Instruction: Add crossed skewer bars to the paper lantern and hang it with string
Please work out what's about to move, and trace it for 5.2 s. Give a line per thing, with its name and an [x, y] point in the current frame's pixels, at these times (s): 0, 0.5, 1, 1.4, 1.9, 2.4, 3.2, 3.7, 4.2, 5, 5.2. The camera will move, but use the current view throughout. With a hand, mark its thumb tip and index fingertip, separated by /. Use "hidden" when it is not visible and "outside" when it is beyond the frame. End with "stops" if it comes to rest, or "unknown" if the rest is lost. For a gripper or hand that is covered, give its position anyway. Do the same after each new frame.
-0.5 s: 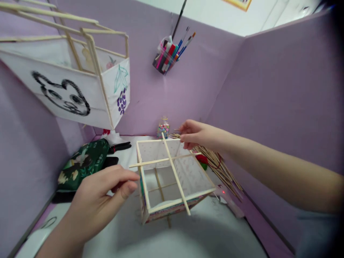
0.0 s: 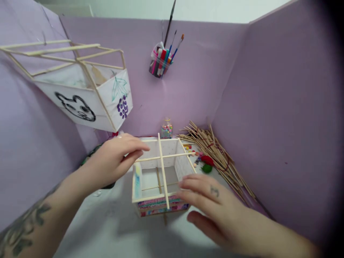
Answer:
pink hot glue gun: [225, 199] [225, 199] [225, 199] [225, 199] [225, 199] [225, 199] [226, 197] [227, 195] [220, 196] [205, 200] [205, 199]
left hand: [140, 153]/[149, 152] [149, 154]/[166, 154] [145, 153]/[163, 153] [143, 153]/[163, 154] [145, 154]/[164, 152] [166, 174]/[164, 153] [166, 178]/[165, 137] [168, 182]/[165, 139] [169, 170]/[164, 137] stops
right hand: [193, 212]/[179, 198] [173, 211]/[161, 195] [180, 205]/[172, 186] [177, 207]/[166, 193] [168, 210]/[161, 201] [172, 201]/[162, 197] [237, 208]/[239, 209] [231, 205]/[230, 199] unknown

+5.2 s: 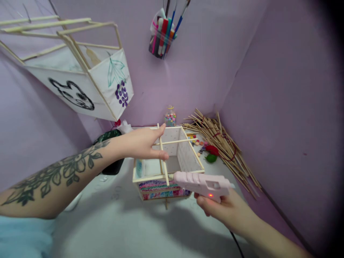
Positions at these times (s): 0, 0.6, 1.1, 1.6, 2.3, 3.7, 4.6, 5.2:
pink hot glue gun: [206, 186] [207, 183] [208, 181] [234, 171] [188, 115] [177, 118] [178, 117] [183, 112]
left hand: [169, 157]/[166, 124] [170, 157]/[166, 125] [171, 158]/[167, 125] [171, 162]/[169, 129] [170, 167]/[165, 142] [171, 167]/[166, 137] [173, 169]/[166, 136] [172, 170]/[166, 140]
right hand: [195, 197]/[191, 199] [195, 195]/[196, 199] [199, 197]/[197, 200] [226, 182]/[216, 180] [185, 124]/[188, 127] [175, 127]/[182, 130] [177, 125]/[182, 128] [180, 120]/[181, 123]

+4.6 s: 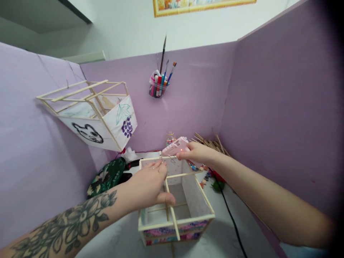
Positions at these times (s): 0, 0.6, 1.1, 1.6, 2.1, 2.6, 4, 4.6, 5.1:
pink hot glue gun: [178, 147] [182, 143] [181, 144] [182, 145] [181, 145] [209, 139] [209, 208] [205, 209] [208, 206]
left hand: [175, 205]/[168, 166] [175, 207]/[168, 171] [173, 207]/[168, 174] [173, 206]/[166, 178] [173, 204]/[163, 179] [172, 194]/[163, 176] [176, 197]/[164, 178] [175, 199]/[169, 175] [175, 198]/[171, 174]
right hand: [177, 156]/[183, 157] [179, 150]/[181, 153] [178, 153]/[181, 156] [179, 153]/[181, 156] [179, 153]/[180, 156] [200, 148]/[199, 149] [207, 228]/[215, 229] [202, 229]/[213, 233] [206, 226]/[213, 227]

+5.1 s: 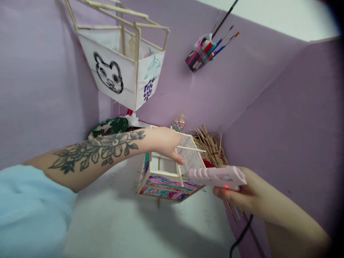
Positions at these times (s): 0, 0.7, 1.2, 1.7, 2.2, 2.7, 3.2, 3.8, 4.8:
pink hot glue gun: [219, 177] [219, 181] [224, 182] [221, 190] [261, 169] [254, 163] [248, 162] [227, 165] [228, 165]
left hand: [185, 164]/[182, 146] [186, 164]/[175, 147] [186, 164]/[174, 147] [185, 162]/[173, 146] [183, 161]/[175, 143] [183, 163]/[173, 146] stops
right hand: [213, 190]/[217, 193] [214, 193]/[217, 195] [219, 194]/[208, 189] [216, 202]/[226, 202] [245, 171]/[240, 169] [241, 164]/[237, 163] [235, 163]/[233, 159] [219, 168]/[215, 165] [218, 169]/[213, 161]

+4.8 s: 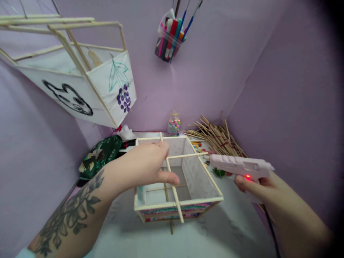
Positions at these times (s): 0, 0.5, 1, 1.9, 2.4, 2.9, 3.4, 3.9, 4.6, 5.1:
pink hot glue gun: [242, 167] [239, 167] [241, 168] [240, 167] [240, 167] [255, 167] [249, 169] [229, 166] [200, 162] [195, 159]
left hand: [179, 184]/[164, 161] [179, 183]/[164, 162] [180, 182]/[164, 161] [179, 184]/[164, 161] [179, 184]/[163, 161] [180, 184]/[164, 161] [179, 184]/[165, 159] [179, 185]/[167, 151] stops

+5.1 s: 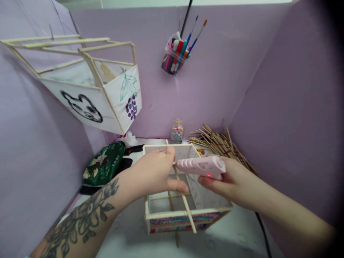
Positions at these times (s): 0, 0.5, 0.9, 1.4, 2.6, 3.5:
pink hot glue gun: [203, 166] [202, 167] [203, 166] [205, 164] [206, 175] [275, 155]
right hand: [200, 178]/[198, 177] [199, 178]/[197, 177] [200, 178]/[199, 178] [200, 177]/[197, 173] [205, 185]/[210, 188] [258, 160]/[254, 159]

